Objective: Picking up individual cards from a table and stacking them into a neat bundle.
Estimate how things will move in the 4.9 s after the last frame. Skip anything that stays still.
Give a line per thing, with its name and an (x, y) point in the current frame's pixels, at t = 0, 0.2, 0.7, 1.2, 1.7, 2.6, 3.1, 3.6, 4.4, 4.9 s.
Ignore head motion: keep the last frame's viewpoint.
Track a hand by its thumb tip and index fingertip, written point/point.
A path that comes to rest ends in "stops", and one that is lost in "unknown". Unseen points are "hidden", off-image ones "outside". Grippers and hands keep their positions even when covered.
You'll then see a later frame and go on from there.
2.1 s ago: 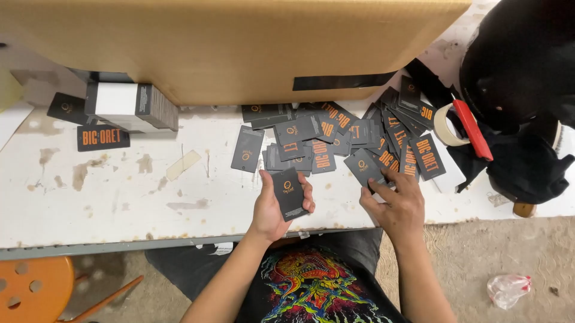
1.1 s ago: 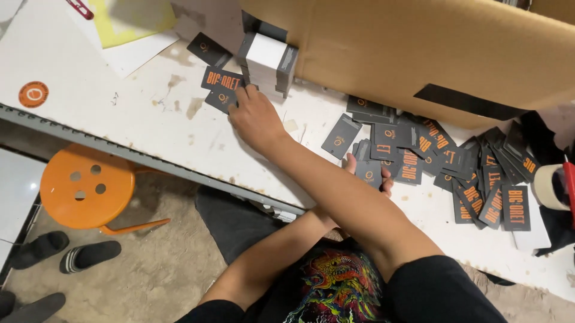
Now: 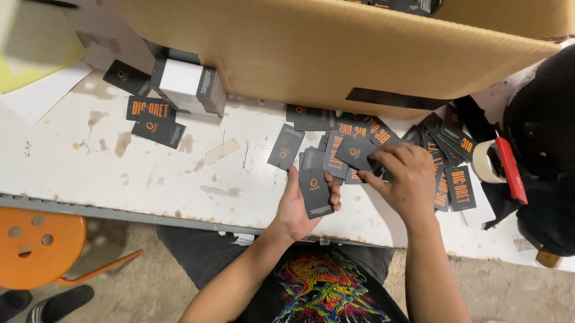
stack of black cards: (315, 192) (316, 190) (326, 205) (328, 203) (325, 196) (326, 203) (331, 207) (332, 215) (319, 196) (322, 199)
black card with orange print: (358, 153) (348, 169) hidden hidden hidden hidden hidden hidden hidden hidden
black card with orange print: hidden (368, 158) (368, 158) (368, 158) (381, 158) (372, 194) (336, 205) hidden hidden hidden
black card with orange print: (336, 155) (336, 155) (336, 155) (336, 155) (336, 155) (336, 155) (336, 155) (336, 155) (376, 164) (325, 196)
left hand: (290, 168)/(331, 180) (290, 167)/(335, 169) (304, 183)/(344, 200) (327, 211)/(348, 196) (317, 195)/(343, 189) (316, 196)/(347, 199) (323, 211)/(351, 200) (325, 206)/(348, 198) (308, 207)/(329, 175) (316, 211)/(334, 175)
right hand: (361, 169)/(374, 160) (344, 191)/(355, 178) (316, 228)/(328, 192) (346, 208)/(360, 174) (399, 169)/(396, 167) (388, 176)/(386, 162) (333, 186)/(332, 178) (322, 241)/(334, 214) (398, 173)/(400, 166) (334, 213)/(343, 212)

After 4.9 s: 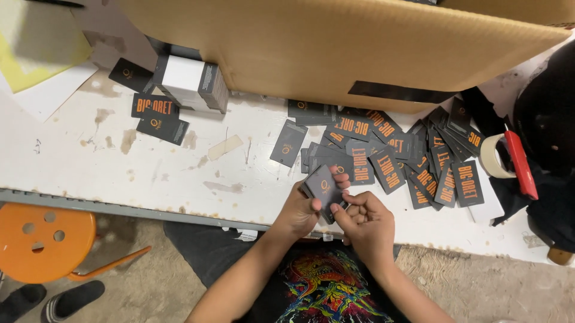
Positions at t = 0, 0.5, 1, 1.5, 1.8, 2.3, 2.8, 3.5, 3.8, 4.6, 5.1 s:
stack of black cards: (323, 194) (331, 209) (333, 213) (332, 209) (331, 210) (326, 200) (329, 212) (331, 215) (333, 216) (328, 203) (327, 200)
black card with orange print: (387, 170) (387, 170) (387, 170) (387, 170) (387, 170) (394, 164) (344, 211) hidden hidden hidden hidden
black card with orange print: hidden hidden hidden hidden hidden hidden hidden (405, 147) (405, 147) (398, 160) (399, 168)
left hand: (316, 205)/(335, 170) (327, 211)/(347, 187) (340, 227)/(348, 200) (344, 240)/(349, 211) (338, 212)/(349, 198) (328, 193)/(343, 183) (332, 190)/(349, 192) (338, 210)/(351, 197) (339, 219)/(346, 200) (335, 203)/(349, 192) (332, 201)/(345, 184)
right hand: (335, 208)/(344, 207) (323, 231)/(347, 220) (322, 237)/(351, 226) (332, 233)/(352, 226) (341, 260)/(346, 219) (407, 167)/(405, 161) (346, 201)/(332, 201) (324, 246)/(324, 182) (322, 247)/(326, 184) (398, 177)/(412, 151) (419, 181)/(397, 195)

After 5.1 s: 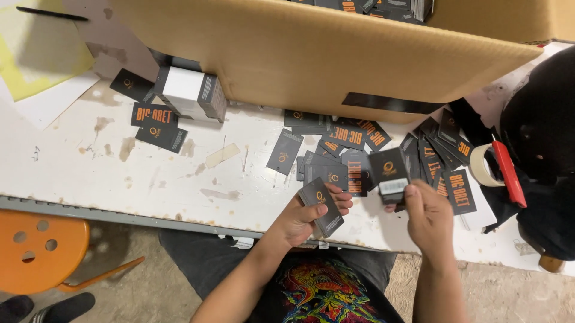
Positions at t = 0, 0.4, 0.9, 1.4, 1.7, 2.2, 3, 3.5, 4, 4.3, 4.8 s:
stack of black cards: (321, 207) (319, 209) (321, 208) (331, 215) (327, 219) (322, 211) (320, 203) stops
black card with orange print: (390, 176) (335, 205) (326, 206) hidden hidden hidden hidden hidden hidden hidden hidden
red utility knife: (509, 173) (509, 173) (509, 173) (509, 173) (509, 173) (509, 173) (507, 160) (379, 250) (371, 259) (364, 259) (366, 260)
white barcode sticker: (394, 187) (341, 214) (333, 216) (336, 223) (334, 226) (327, 220) (327, 211) stops
left hand: (326, 208)/(339, 191) (323, 214)/(338, 185) (326, 214)/(339, 194) (333, 222)/(340, 204) (328, 221)/(343, 201) (319, 211)/(340, 201) (311, 204)/(331, 192) (316, 207)/(336, 197) stops
right hand: (409, 188)/(388, 202) (351, 212)/(350, 202) (342, 209)/(344, 206) (323, 242)/(336, 184) (327, 263)/(323, 186) (471, 156)/(485, 137) (512, 175)/(511, 158) (370, 229)/(361, 235) (354, 226)/(363, 243) (351, 225)/(343, 238) (352, 222)/(344, 235)

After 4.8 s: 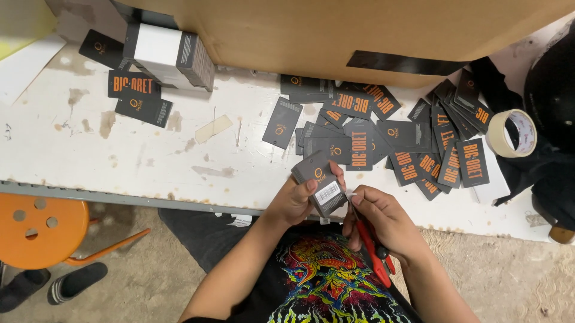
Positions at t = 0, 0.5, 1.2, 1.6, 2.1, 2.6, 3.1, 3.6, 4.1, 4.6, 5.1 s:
left hand: (318, 182)/(340, 174) (319, 180)/(342, 174) (318, 178)/(340, 174) (318, 179)/(340, 175) (322, 183)/(342, 176) (321, 183)/(341, 176) (323, 186)/(342, 178) (324, 187)/(343, 180) (321, 185)/(340, 180) (327, 191)/(345, 183) (328, 192)/(346, 184)

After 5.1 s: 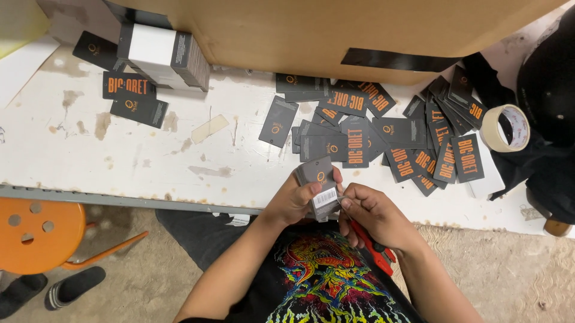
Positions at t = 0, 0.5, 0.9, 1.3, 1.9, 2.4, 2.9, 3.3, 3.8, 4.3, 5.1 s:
stack of black cards: (321, 188) (322, 189) (325, 191) (321, 184) (327, 191) (328, 191) (329, 189) (328, 193) stops
red utility knife: (370, 245) (369, 243) (366, 243) (370, 209) hidden hidden (376, 209) (376, 207) (374, 231) (375, 228) (376, 223)
white barcode sticker: (325, 197) (326, 200) (328, 201) (324, 194) (328, 202) (329, 204) (340, 201) (343, 204) (341, 205) (342, 212) (341, 224)
left hand: (325, 189)/(342, 181) (329, 190)/(345, 184) (332, 193)/(346, 188) (322, 174)/(340, 180) (332, 180)/(343, 184) (338, 184)/(347, 190) (342, 204)/(346, 185) (349, 216)/(345, 186) (346, 209)/(346, 189) stops
right hand: (343, 203)/(338, 213) (344, 204)/(340, 215) (347, 203)/(343, 217) (346, 206)/(348, 193) (343, 201)/(336, 200) (346, 198)/(337, 204) (348, 206)/(351, 199) (350, 197)/(348, 196) (353, 209)/(349, 208) (354, 217)/(349, 220) (355, 236)/(351, 235)

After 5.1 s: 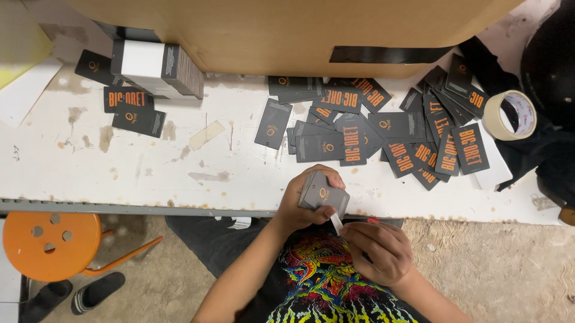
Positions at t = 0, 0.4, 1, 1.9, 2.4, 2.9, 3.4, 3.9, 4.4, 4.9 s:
stack of black cards: (323, 195) (322, 192) (310, 187) (310, 183) (310, 182) (311, 180) (311, 181) (312, 183) (311, 181) (314, 178)
red utility knife: (372, 222) (369, 221) (352, 210) (358, 205) (350, 200) (354, 200) (360, 204) (370, 205) (352, 207) hidden
white barcode sticker: (337, 223) (336, 225) (321, 214) (322, 210) (321, 200) (323, 199) (329, 199) (336, 201) (320, 205) hidden
left hand: (336, 206)/(337, 188) (330, 205)/(333, 184) (319, 200)/(325, 178) (320, 190)/(326, 172) (320, 187)/(323, 171) (320, 185)/(327, 170) (319, 180)/(324, 166) (321, 187)/(324, 168) (317, 182)/(328, 170) (321, 177)/(338, 176)
right hand: (351, 235)/(347, 234) (354, 235)/(348, 236) (323, 208)/(325, 209) (327, 198)/(327, 206) (329, 192)/(328, 200) (332, 191)/(330, 199) (330, 195)/(334, 200) (336, 194)/(344, 200) (328, 198)/(325, 203) (321, 200)/(317, 206)

